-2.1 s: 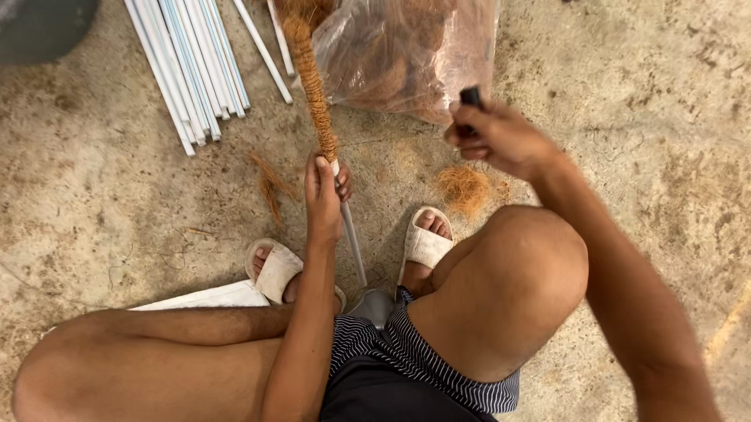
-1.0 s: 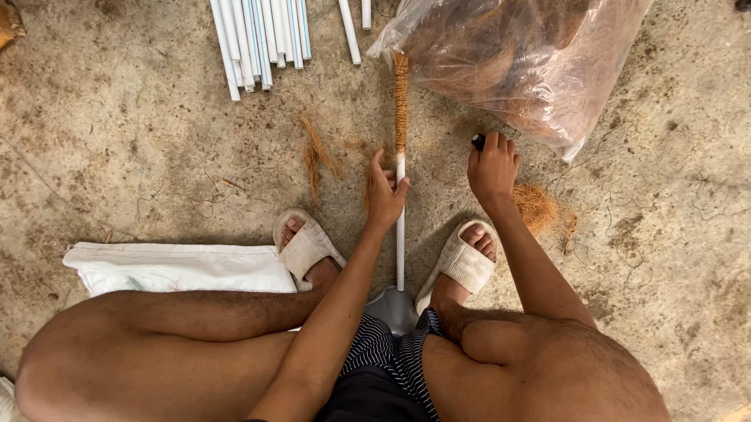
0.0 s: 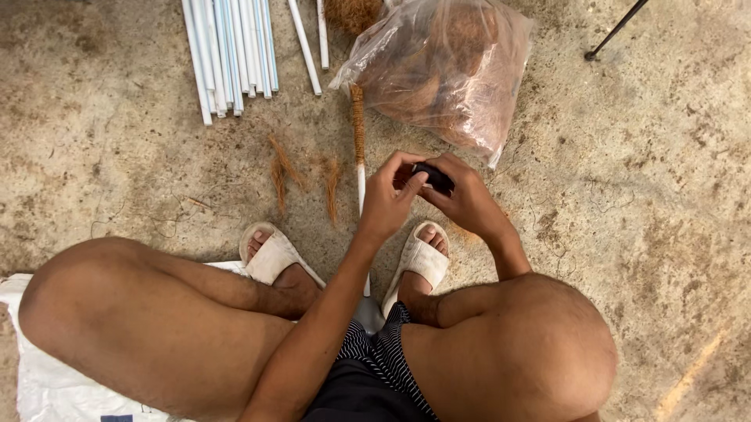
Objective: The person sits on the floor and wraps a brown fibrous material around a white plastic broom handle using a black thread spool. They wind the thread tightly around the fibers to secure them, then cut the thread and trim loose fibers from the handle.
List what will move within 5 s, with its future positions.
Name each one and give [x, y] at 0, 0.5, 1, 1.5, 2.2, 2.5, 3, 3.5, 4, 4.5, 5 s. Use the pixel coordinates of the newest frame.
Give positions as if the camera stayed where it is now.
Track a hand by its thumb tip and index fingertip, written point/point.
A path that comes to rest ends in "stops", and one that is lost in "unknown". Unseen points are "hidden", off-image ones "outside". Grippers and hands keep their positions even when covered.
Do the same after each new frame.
black thread spool: [433, 177] [387, 159] [377, 201] [379, 218] [373, 214] [375, 208] [379, 206] [375, 204] [374, 202] [356, 197] [363, 204]
left hand: [424, 175]/[422, 163] [377, 164]/[376, 160] [371, 200]/[372, 195] [375, 211]/[372, 205] [366, 211]/[370, 208] [367, 206]/[371, 202] [370, 208]/[374, 203] [368, 204]/[372, 201] [364, 201]/[370, 199] [355, 202]/[352, 198] [360, 212]/[359, 205]
right hand: [420, 194]/[418, 177] [395, 187]/[393, 197] [381, 194]/[374, 188] [378, 197]/[379, 191] outside outside outside outside [410, 172]/[385, 169] [362, 216]/[364, 212] [374, 217]/[370, 213]

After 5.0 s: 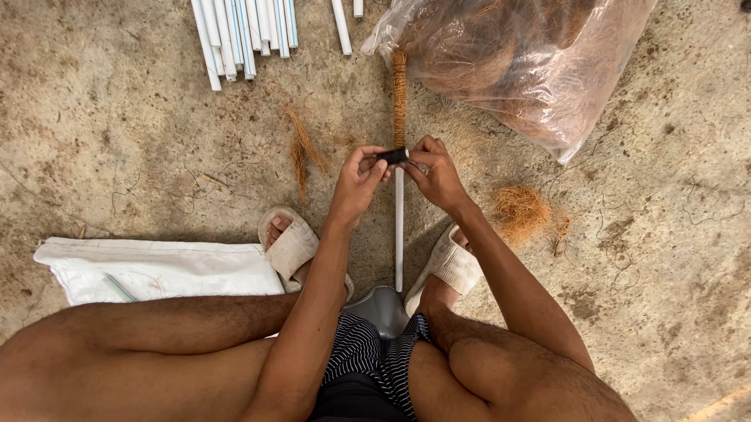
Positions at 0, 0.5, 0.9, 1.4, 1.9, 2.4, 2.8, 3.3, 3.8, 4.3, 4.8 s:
black thread spool: [392, 156] [405, 159] [436, 164] [437, 167] [433, 178] stops
small tuft of brown fiber: [345, 168] [345, 168] [345, 168] [350, 171] [355, 199] [343, 230] [334, 233] [325, 239] [339, 226] [369, 224] [343, 234]
left hand: [387, 164]/[387, 155] [408, 173]/[398, 163] [400, 179]/[384, 164] [368, 177]/[361, 175] [383, 180]/[384, 173] [388, 176]/[386, 177] [387, 171]/[388, 173] [383, 170]/[384, 168] [372, 166]/[373, 168] [337, 161]/[339, 161] [376, 163]/[385, 152]
right hand: [403, 169]/[399, 163] [418, 161]/[401, 158] [429, 160]/[426, 167] [433, 171]/[442, 158] [385, 178]/[384, 171] [390, 189]/[391, 184] [396, 188]/[396, 189] [391, 195]/[391, 188] [408, 184]/[405, 188] [428, 172]/[421, 177] [419, 173]/[407, 177]

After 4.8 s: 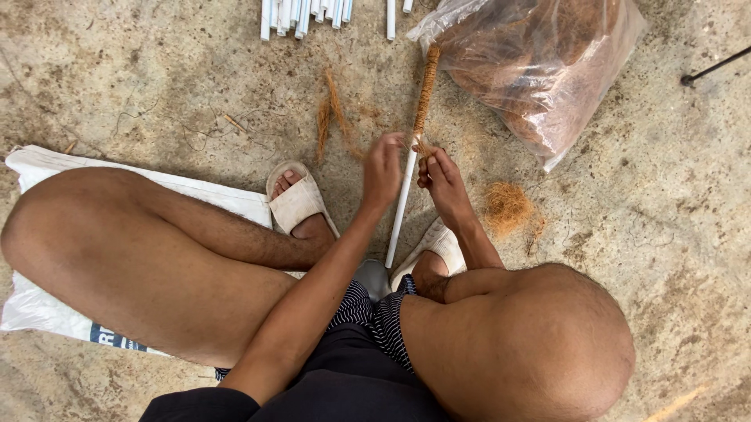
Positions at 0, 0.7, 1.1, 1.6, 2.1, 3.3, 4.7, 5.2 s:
small tuft of brown fiber: [424, 149] [412, 162] [414, 165] [417, 157] [417, 152] [609, 74] [536, 144] [523, 123]
left hand: [389, 144]/[396, 137] [403, 152]/[407, 150] [411, 155]/[412, 152] [350, 127]/[363, 134] [403, 155]/[404, 165] [529, 90]/[520, 122] [521, 150]/[515, 137] [501, 127]/[508, 118]
right hand: [429, 157]/[417, 160] [420, 167]/[419, 164] [425, 161]/[419, 160] [423, 160]/[421, 158] [421, 158]/[421, 151] [637, 87]/[646, 65] [535, 158]/[535, 140] [537, 146]/[551, 135]

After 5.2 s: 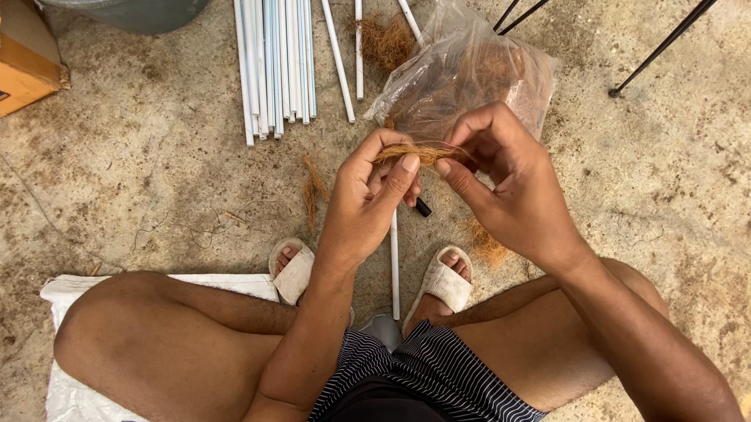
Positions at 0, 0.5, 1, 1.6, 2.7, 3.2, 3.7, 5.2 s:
small tuft of brown fiber: [420, 154] [412, 155] [412, 155] [408, 152] [369, 142] [400, 124] [417, 126] [451, 138]
left hand: [415, 161]/[421, 155] [422, 165]/[426, 159] [425, 167]/[428, 159] [426, 163]/[425, 151] [380, 151]/[376, 141] [413, 132]/[407, 123] [426, 137]/[421, 121] [455, 173]/[452, 141]

